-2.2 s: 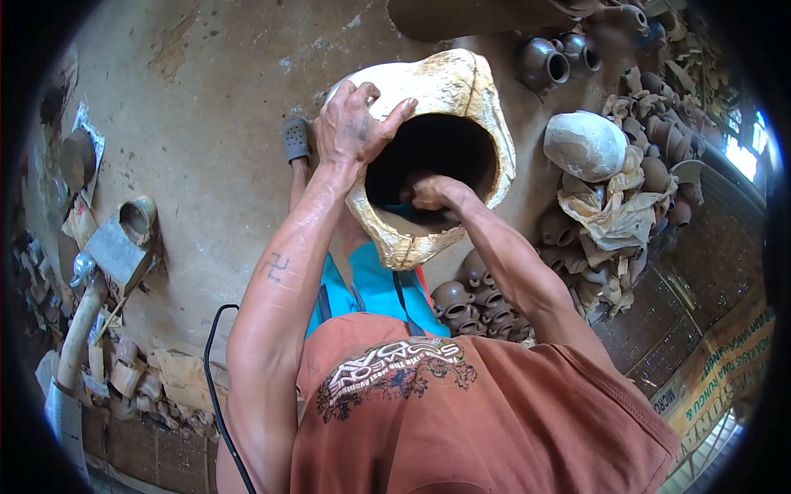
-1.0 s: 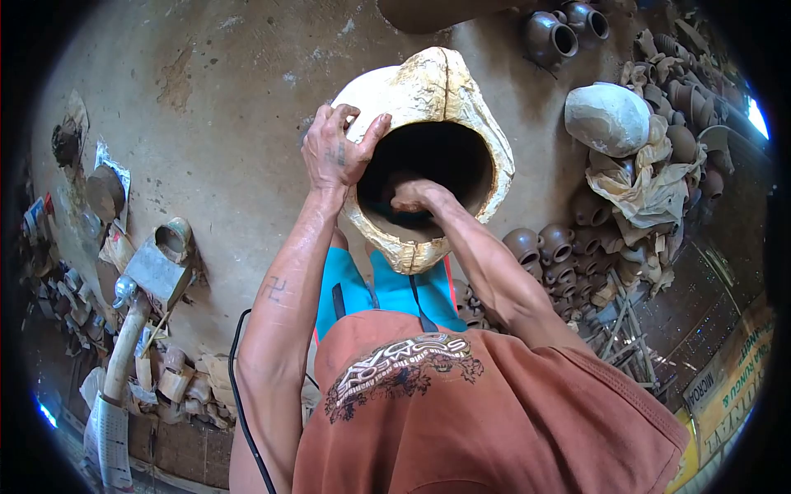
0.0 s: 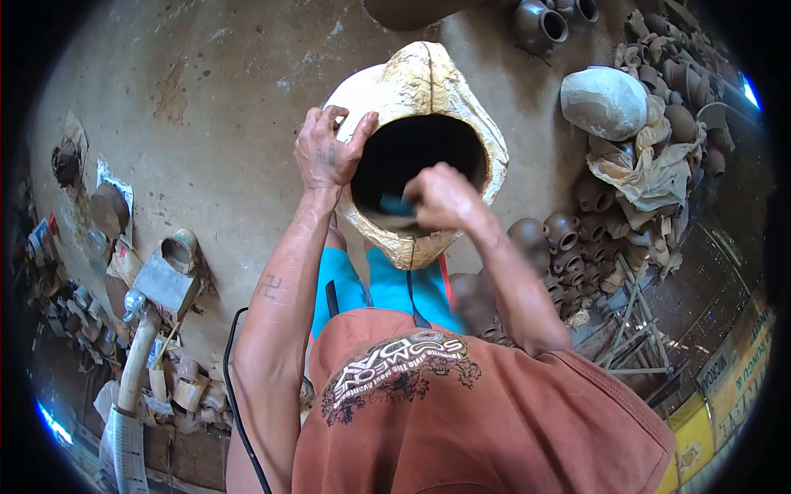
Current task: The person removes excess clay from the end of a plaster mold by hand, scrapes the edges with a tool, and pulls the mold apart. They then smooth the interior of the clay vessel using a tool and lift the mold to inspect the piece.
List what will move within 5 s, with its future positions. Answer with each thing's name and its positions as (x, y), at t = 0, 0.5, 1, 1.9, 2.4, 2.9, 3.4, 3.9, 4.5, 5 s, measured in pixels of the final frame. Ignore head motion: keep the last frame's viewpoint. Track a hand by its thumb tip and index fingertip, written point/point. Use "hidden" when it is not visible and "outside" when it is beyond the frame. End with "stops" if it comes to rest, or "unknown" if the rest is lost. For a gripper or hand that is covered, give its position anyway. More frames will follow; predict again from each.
teal plastic scraper: (395, 205) (405, 210) (412, 213) (428, 204) (439, 197) (423, 203) (408, 209) (419, 184) (436, 147) (382, 140)
left hand: (375, 116)/(344, 114) (374, 116)/(345, 112) (374, 117)/(343, 114) (374, 118)/(341, 116) (373, 117)/(342, 114) (372, 116)/(341, 112) (371, 117)/(341, 114) (294, 160)/(290, 157) (219, 337)/(226, 331) (224, 333)/(231, 329)
right hand: (422, 202)/(407, 198) (383, 174)/(379, 167) (405, 203)/(401, 205) (427, 202)/(417, 202) (453, 201)/(449, 198) (458, 210)/(446, 211) (406, 203)/(414, 200) (419, 195)/(424, 186) (440, 151)/(452, 147) (382, 154)/(397, 149)

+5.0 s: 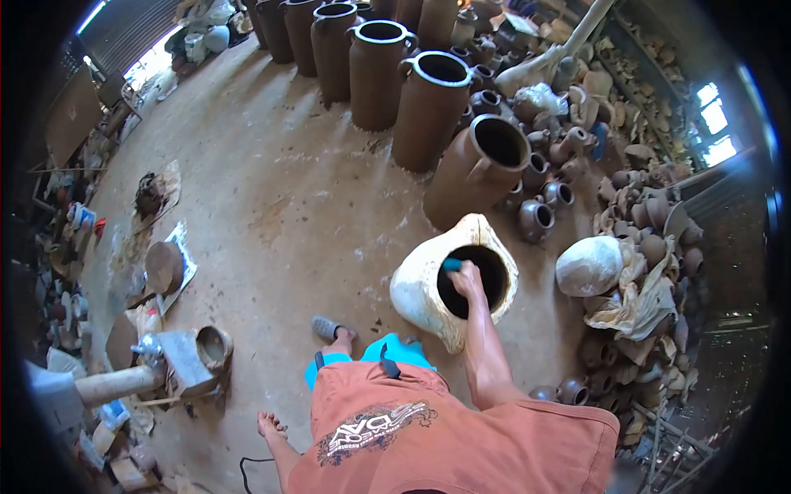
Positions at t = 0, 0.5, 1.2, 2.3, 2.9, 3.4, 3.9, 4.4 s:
teal plastic scraper: (451, 264) (396, 221) (260, 167) (199, 149) (151, 215) (108, 280) (115, 281) (115, 281)
left hand: (257, 403)/(264, 406) (216, 298)/(217, 291) (168, 267)/(168, 265) (113, 230)/(118, 232) (153, 285)/(163, 284) (175, 188)/(184, 184) (171, 203)/(187, 206) (191, 248)/(199, 257)
right hand: (454, 264)/(460, 266) (353, 219)/(353, 220) (217, 163)/(220, 162) (161, 152)/(164, 149) (114, 206)/(116, 208) (83, 258)/(84, 260) (134, 228)/(135, 225) (145, 238)/(146, 237)

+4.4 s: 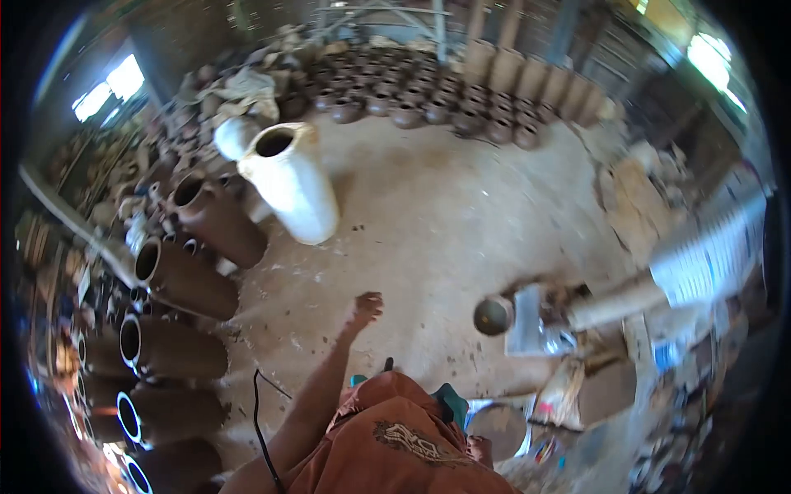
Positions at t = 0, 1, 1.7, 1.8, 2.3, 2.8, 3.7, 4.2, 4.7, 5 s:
large white plaster mold: (292, 182) (292, 182) (292, 182) (292, 182) (292, 182) (292, 182) (296, 182) (293, 175) (285, 164) (279, 162)
left hand: (377, 297)/(381, 291) (334, 253)/(335, 259) (298, 152)/(300, 159) (307, 159)/(310, 165) (333, 158)/(338, 156) (349, 157)/(356, 164) (321, 139)/(324, 148) (317, 136)/(316, 140) (299, 145)/(299, 150) (272, 153)/(273, 157)
right hand: (467, 433)/(466, 434) (428, 162)/(428, 164) (418, 133)/(420, 136) (403, 119)/(406, 120) (313, 97)/(317, 97) (255, 124)/(255, 129) (242, 177)/(249, 181) (241, 164)/(245, 169) (238, 137)/(240, 144) (241, 129)/(241, 135)

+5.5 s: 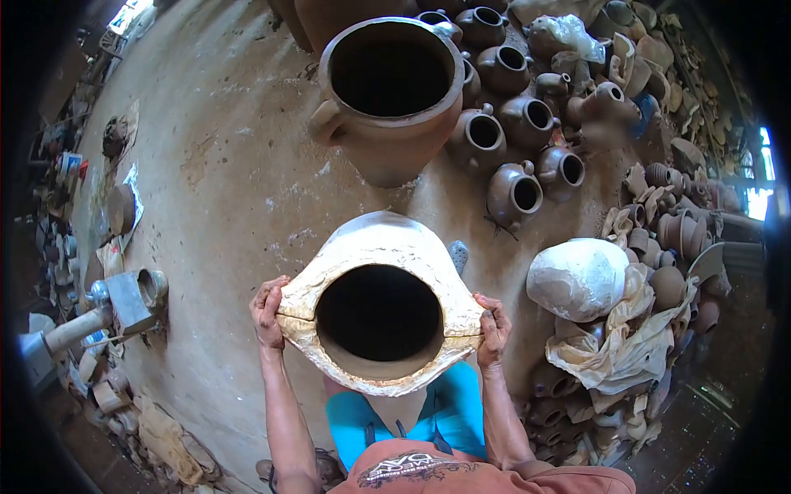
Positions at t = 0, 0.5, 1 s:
large white plaster mold: (379, 305) (382, 288) (391, 267)
left hand: (276, 285)/(285, 278) (248, 285)/(278, 280) (253, 282)/(280, 273)
right hand: (486, 312)/(479, 297) (487, 311)/(479, 294) (504, 268)/(492, 255)

